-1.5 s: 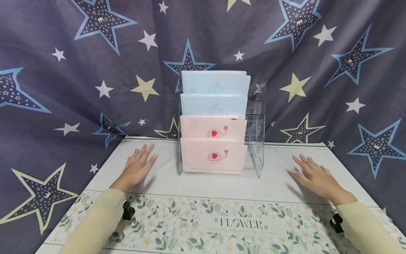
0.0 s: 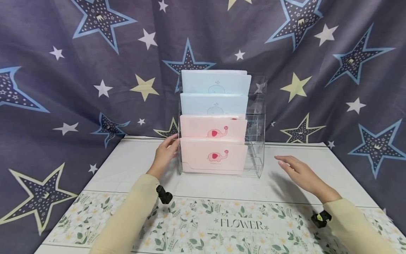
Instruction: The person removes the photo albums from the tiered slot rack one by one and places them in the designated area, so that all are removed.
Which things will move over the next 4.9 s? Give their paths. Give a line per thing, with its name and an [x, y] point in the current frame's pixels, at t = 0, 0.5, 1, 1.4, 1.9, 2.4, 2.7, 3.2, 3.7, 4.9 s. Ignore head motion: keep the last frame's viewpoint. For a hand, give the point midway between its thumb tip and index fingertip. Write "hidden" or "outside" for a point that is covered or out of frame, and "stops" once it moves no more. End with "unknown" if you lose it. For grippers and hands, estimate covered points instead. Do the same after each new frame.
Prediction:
pink elephant photo album: [214, 157] [214, 157] [214, 157] [214, 157] [214, 157] [213, 157] [213, 157] [213, 157] [214, 155] [232, 142]
right hand: [273, 159] [262, 155] [247, 150] [241, 149] [236, 153] [232, 154] [230, 155] [230, 156] [232, 152] [253, 138]

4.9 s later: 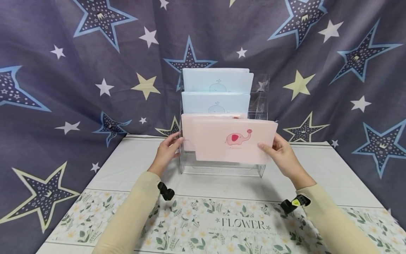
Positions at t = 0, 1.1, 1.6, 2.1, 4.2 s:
pink elephant photo album: [233, 141] [305, 130] [307, 134] [309, 139] [303, 162]
right hand: [255, 138] [330, 128] unknown

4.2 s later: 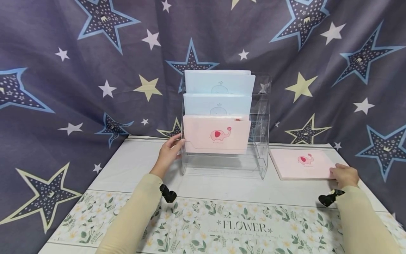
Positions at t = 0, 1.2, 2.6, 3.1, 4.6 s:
right hand: [330, 167] [326, 152] [266, 126] [250, 126] [238, 134]

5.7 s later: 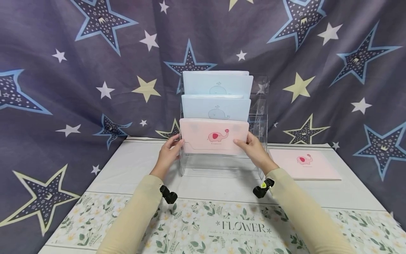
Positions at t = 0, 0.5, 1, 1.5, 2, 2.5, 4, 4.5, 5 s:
pink elephant photo album: [214, 137] [214, 136] [218, 129] [224, 122] [241, 124] [270, 128] [321, 169] [327, 186] [328, 198]
right hand: [230, 135] [231, 135] [235, 129] [243, 121] [260, 123] [288, 127] [343, 162] [341, 179] [342, 191]

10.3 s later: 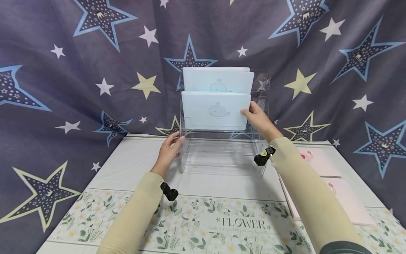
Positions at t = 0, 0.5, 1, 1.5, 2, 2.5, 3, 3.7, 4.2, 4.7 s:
light blue whale photo album: [216, 111] [216, 111] [216, 112] [215, 112] [221, 105] [228, 102] [230, 109] [237, 126] [238, 154] [244, 175]
right hand: [237, 107] [233, 107] [234, 107] [234, 106] [239, 101] [247, 98] [252, 102] [259, 118] [259, 141] [263, 160]

